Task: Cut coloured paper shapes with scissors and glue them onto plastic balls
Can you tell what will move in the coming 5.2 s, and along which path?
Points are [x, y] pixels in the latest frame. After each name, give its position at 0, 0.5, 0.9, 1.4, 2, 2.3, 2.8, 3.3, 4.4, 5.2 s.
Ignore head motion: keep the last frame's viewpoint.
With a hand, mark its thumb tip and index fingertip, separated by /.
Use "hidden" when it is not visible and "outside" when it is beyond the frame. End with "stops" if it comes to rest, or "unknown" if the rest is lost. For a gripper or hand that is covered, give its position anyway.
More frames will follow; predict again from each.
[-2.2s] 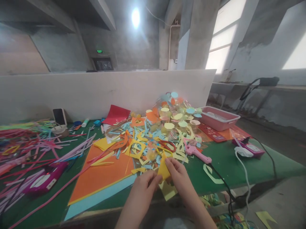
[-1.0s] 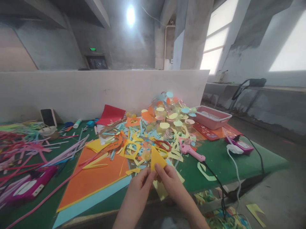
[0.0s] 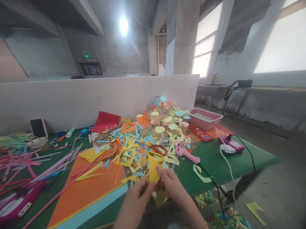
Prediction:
yellow paper shape: [153, 170] [154, 169] [153, 169] [148, 174] [146, 174] [148, 173] [148, 174] [147, 174] [146, 170] [136, 165]
yellow-handled scissors: [152, 153] [152, 153] [152, 153] [152, 153] [152, 153] [152, 153] [152, 153] [152, 153] [152, 153] [156, 144]
left hand: [156, 180]/[149, 194] [155, 180]/[146, 194] [152, 178]/[152, 182] [151, 177]/[149, 184] [148, 176]/[147, 176] [147, 175]/[147, 179] [148, 176]/[148, 181] [145, 175]/[145, 178] [145, 176]/[146, 176] [137, 174]/[137, 176]
right hand: [155, 164]/[156, 188] [171, 154]/[166, 171] [157, 164]/[162, 179] [152, 168]/[158, 180] [153, 175]/[154, 171] [152, 181]/[155, 178] [154, 185]/[157, 183] [152, 177]/[151, 164] [151, 171]/[148, 163] [153, 155]/[154, 151]

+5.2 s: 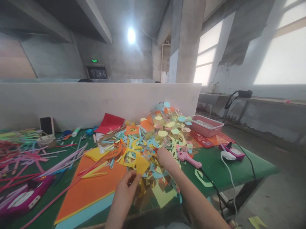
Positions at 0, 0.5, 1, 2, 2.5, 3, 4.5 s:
yellow paper shape: [142, 165] [134, 162] [138, 162] [138, 157] [138, 146] [130, 145] [130, 153]
yellow-handled scissors: [161, 146] [163, 143] [171, 146] hidden hidden hidden [156, 183]
left hand: [143, 173]/[141, 176] [136, 171]/[134, 174] [141, 172]/[140, 172] [139, 165]/[138, 164] [138, 152]/[136, 153] [136, 152]/[132, 156] [137, 162]/[133, 166]
right hand: [156, 158]/[157, 154] [162, 144]/[163, 148] [165, 145]/[169, 147] unknown

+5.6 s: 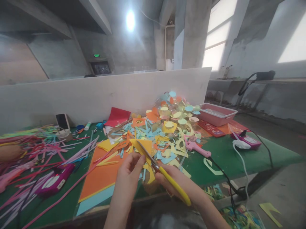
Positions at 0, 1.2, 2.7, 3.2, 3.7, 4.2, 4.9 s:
yellow paper shape: [144, 148] [146, 153] [143, 157] [108, 160] hidden hidden hidden
yellow-handled scissors: [162, 170] [160, 172] [153, 172] [142, 163] [176, 146] [172, 141] [171, 144]
curved yellow paper offcut: hidden hidden hidden [117, 166] [117, 159] stops
left hand: [146, 155]/[144, 162] [145, 155]/[142, 164] [140, 156]/[134, 168] [113, 159]/[110, 165] [139, 151]/[138, 147] [138, 148]/[137, 151] [139, 152]/[137, 154]
right hand: [153, 175]/[161, 182] [152, 178]/[159, 187] [145, 174]/[148, 194] [137, 164]/[149, 186] [170, 147]/[175, 151] [171, 133]/[173, 135] [210, 130]/[219, 129]

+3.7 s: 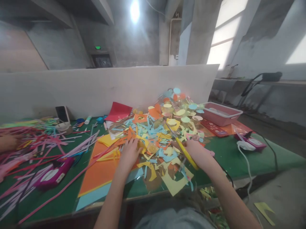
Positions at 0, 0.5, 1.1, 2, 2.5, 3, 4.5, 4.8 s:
yellow-handled scissors: [180, 144] [174, 138] [174, 142] stops
left hand: [139, 148]/[139, 143] [139, 145]/[137, 147] [140, 148]/[138, 150] [141, 150]/[140, 151] [141, 150]/[140, 151] [137, 147]/[135, 148] [158, 157]/[158, 157] [159, 157]/[158, 158]
right hand: [172, 145]/[177, 149] [173, 131]/[175, 133] [212, 129]/[221, 128] [214, 123]/[214, 125] [225, 119]/[218, 127] unknown

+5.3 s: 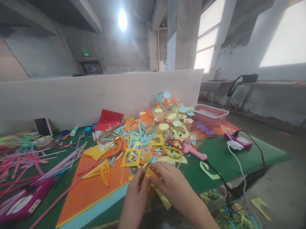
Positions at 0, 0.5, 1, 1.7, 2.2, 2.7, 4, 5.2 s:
yellow paper shape: [151, 174] [158, 173] [158, 173] [156, 172] [153, 173] [156, 191] [154, 188] [153, 189]
left hand: [152, 173]/[153, 176] [152, 172]/[150, 180] [166, 185]/[160, 169] [150, 178]/[156, 167] [146, 175]/[151, 170] [150, 177]/[152, 177] [147, 170]/[150, 171] [148, 184]/[145, 192]
right hand: [150, 175]/[147, 170] [162, 161]/[156, 167] [159, 169]/[158, 165] [161, 176]/[153, 167] [159, 174]/[149, 168] [158, 177]/[153, 183] [156, 169]/[154, 181] [152, 171]/[157, 180]

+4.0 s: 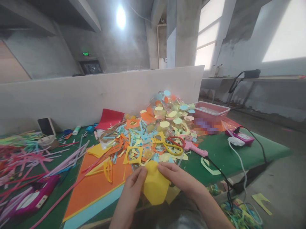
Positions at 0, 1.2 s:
left hand: [148, 166]/[151, 167] [149, 180]/[146, 187]

